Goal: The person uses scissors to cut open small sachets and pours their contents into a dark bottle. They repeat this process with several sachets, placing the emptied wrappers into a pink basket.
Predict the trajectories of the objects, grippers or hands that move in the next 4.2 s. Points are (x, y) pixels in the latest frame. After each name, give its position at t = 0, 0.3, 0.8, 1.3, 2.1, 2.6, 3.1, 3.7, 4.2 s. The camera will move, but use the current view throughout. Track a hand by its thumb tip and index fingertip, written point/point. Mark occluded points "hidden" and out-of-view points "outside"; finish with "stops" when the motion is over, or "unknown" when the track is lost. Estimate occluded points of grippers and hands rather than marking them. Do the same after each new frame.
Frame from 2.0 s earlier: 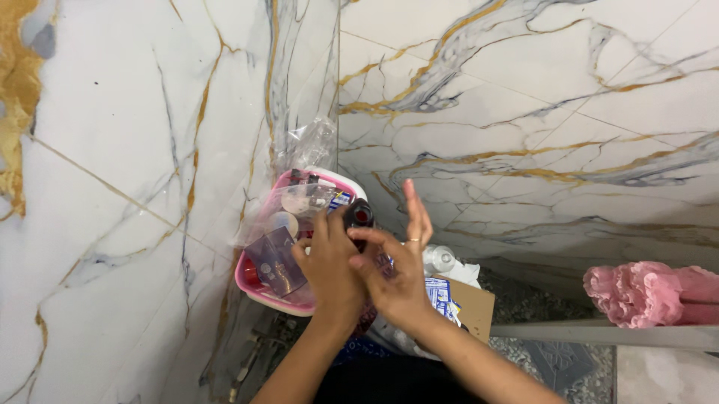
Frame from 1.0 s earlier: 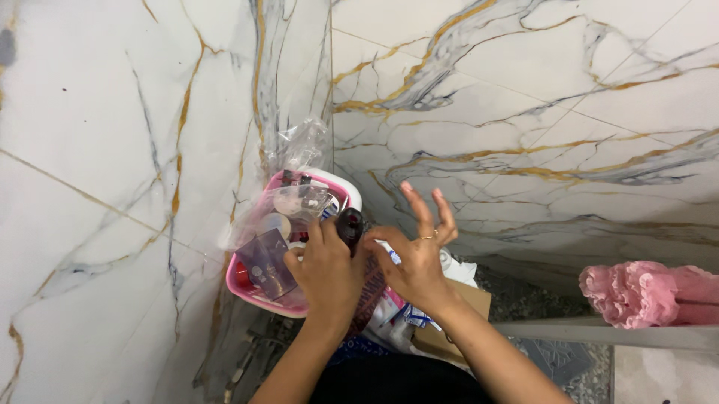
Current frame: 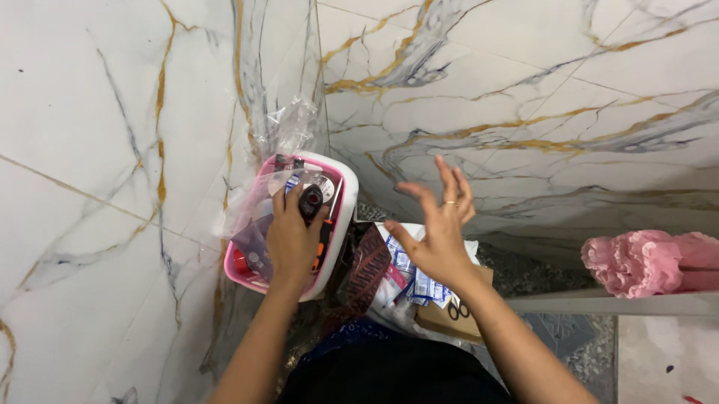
dark brown bottle: (310, 204) (330, 225) stops
blue and white sachet: (293, 182) (319, 187) (294, 205) (289, 223) (296, 224) stops
blue and white sachet: (428, 285) (428, 285) (428, 285) (428, 285) (436, 263) (436, 254) (418, 279) (404, 278) (413, 259)
left hand: (326, 208)/(300, 186) (341, 229)/(316, 187) (278, 213)/(281, 197) (272, 227)/(268, 213) (407, 294)/(406, 277) (399, 289)/(396, 276) (419, 291)/(406, 276) (406, 280)/(405, 279) (416, 267)/(414, 261)
right hand: (384, 225)/(400, 189) (415, 231)/(435, 198) (459, 245)/(462, 237) (452, 269)/(456, 268) (422, 268)/(444, 247) (433, 264)/(445, 246) (428, 276)/(435, 253) (455, 292)/(470, 269) (466, 294)/(473, 276)

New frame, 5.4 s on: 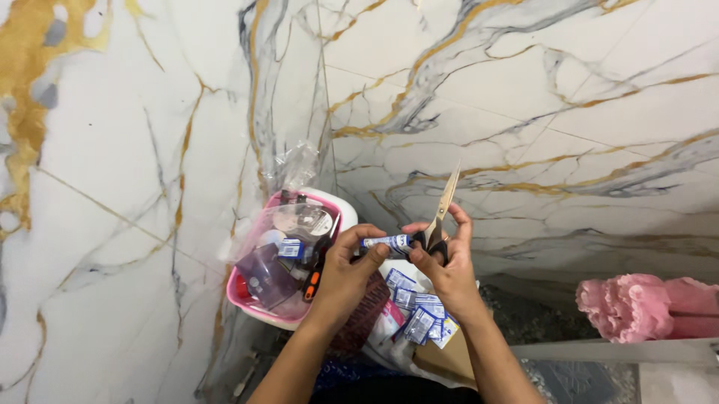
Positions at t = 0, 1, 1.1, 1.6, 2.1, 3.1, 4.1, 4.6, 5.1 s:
black-handled scissors: (439, 218) (494, 242) (498, 243) (479, 244) (426, 234) (329, 255) (289, 282) (274, 268) (266, 268)
blue and white sachet: (385, 244) (431, 278) (438, 281) (426, 285) (390, 281) (248, 284) (286, 270) (281, 270) (259, 271)
left hand: (387, 248)/(384, 239) (428, 266)/(429, 265) (437, 274)/(433, 270) (438, 275)/(434, 274) (398, 267)/(401, 270) (245, 271)/(257, 264) (290, 255)/(298, 261) (284, 255)/(292, 260) (261, 257)/(272, 261)
right hand: (413, 249)/(447, 204) (453, 270)/(506, 223) (458, 269)/(510, 224) (448, 274)/(494, 222) (410, 264)/(443, 207) (357, 296)/(330, 246) (304, 313)/(305, 297) (293, 311)/(300, 290) (295, 298)/(289, 278)

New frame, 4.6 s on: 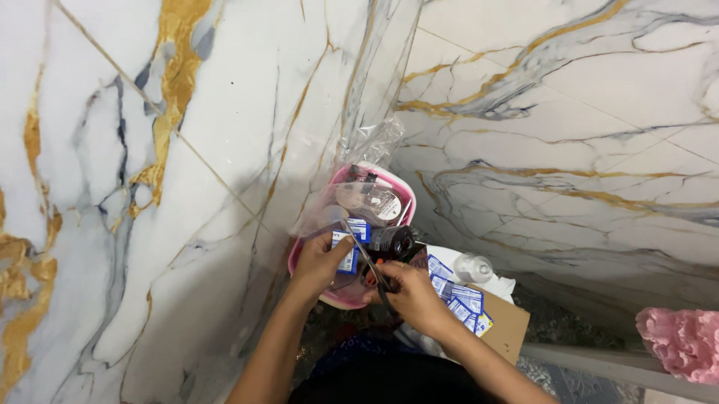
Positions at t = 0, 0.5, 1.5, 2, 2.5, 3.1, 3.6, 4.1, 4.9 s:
dark brown bottle: (397, 241) (397, 241) (397, 241) (397, 241) (395, 247) (431, 240) (484, 260) (474, 257) (485, 257)
black-handled scissors: (371, 265) (355, 259) (362, 264) stops
blue and white sachet: (345, 252) (330, 254) (388, 273) (420, 323) (450, 264) (488, 232) (554, 243) (534, 235) (540, 227)
left hand: (351, 239)/(356, 243) (335, 240)/(343, 245) (386, 263)/(389, 262) (422, 324)/(423, 322) (404, 280)/(388, 222) (433, 256)/(433, 222) (492, 281)/(482, 256) (482, 275)/(474, 253) (495, 279)/(485, 258)
right hand: (364, 302)/(371, 281) (361, 285)/(356, 264) (402, 246)/(376, 259) (436, 329)/(405, 321) (447, 276)/(436, 263) (480, 258)/(468, 241) (565, 281)/(550, 256) (554, 270)/(515, 235) (572, 251)/(511, 222)

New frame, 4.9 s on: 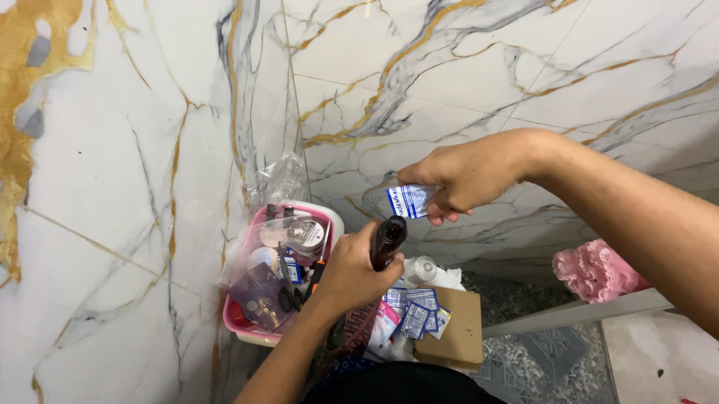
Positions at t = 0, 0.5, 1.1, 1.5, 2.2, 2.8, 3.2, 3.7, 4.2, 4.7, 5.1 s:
blue and white sachet: (411, 201) (403, 200) (400, 199) (400, 195) (401, 195) (393, 196) (390, 197) stops
right hand: (437, 212)/(392, 205) (402, 211)/(408, 210) (416, 201)/(414, 196) (435, 196)/(416, 190) (428, 199)/(415, 189) (428, 201)/(399, 189) (432, 193)/(392, 184) (435, 194)/(396, 180) (431, 197)/(399, 184) (414, 191)/(399, 182) (416, 187)/(396, 182)

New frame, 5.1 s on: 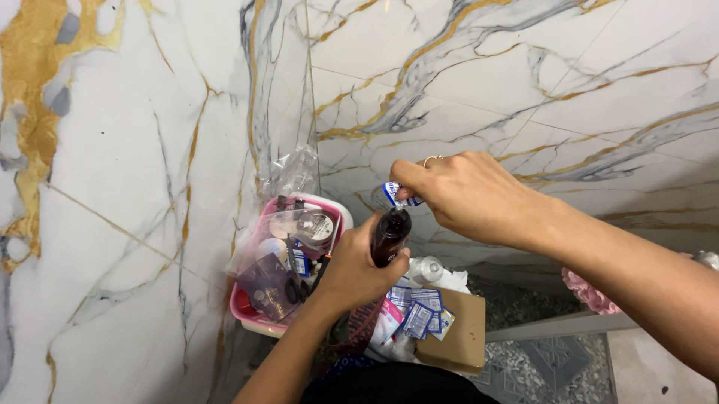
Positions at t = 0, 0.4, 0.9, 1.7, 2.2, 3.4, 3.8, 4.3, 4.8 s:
dark brown bottle: (390, 237) (389, 237) (394, 237) (397, 242) (396, 246) (334, 246) (314, 244) (321, 254) (319, 263)
blue and white sachet: (398, 194) (395, 198) (396, 200) (398, 206) (410, 205) (437, 208) (416, 227) (407, 245) (387, 260)
left hand: (405, 254)/(395, 240) (405, 253)/(398, 233) (412, 254)/(406, 223) (416, 258)/(412, 222) (413, 262)/(403, 246) (359, 256)/(334, 222) (334, 254)/(317, 223) (336, 265)/(314, 232) (332, 280)/(309, 245)
right hand: (429, 187)/(409, 181) (427, 190)/(409, 186) (424, 190)/(417, 187) (425, 200)/(425, 197) (438, 205)/(427, 197) (438, 216)/(419, 202) (413, 236)/(405, 225) (408, 254)/(398, 238) (384, 267)/(377, 259)

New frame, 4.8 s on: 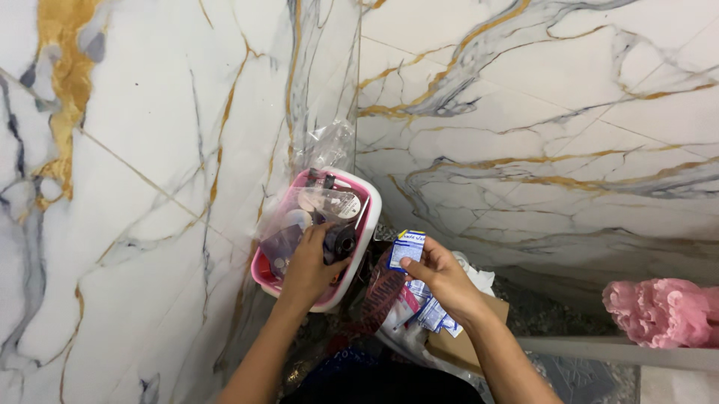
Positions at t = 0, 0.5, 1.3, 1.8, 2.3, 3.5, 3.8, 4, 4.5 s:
dark brown bottle: (338, 242) (342, 227) stops
blue and white sachet: (407, 250) (414, 254) (382, 259) (394, 259) (406, 258) (402, 254) (393, 246) (392, 249) (384, 243)
left hand: (349, 261)/(331, 223) (344, 242)/(335, 215) (377, 286)/(363, 258) (385, 278)/(385, 271) (395, 276)/(396, 272) (389, 267)/(391, 266) (391, 254)/(397, 258) (399, 275)/(398, 265) (386, 253)/(391, 253)
right hand: (403, 257)/(398, 248) (411, 266)/(406, 249) (382, 275)/(377, 254) (397, 281)/(393, 259) (410, 276)/(408, 266) (397, 276)/(397, 261) (401, 263)/(400, 251) (403, 264)/(401, 250) (394, 263)/(393, 249)

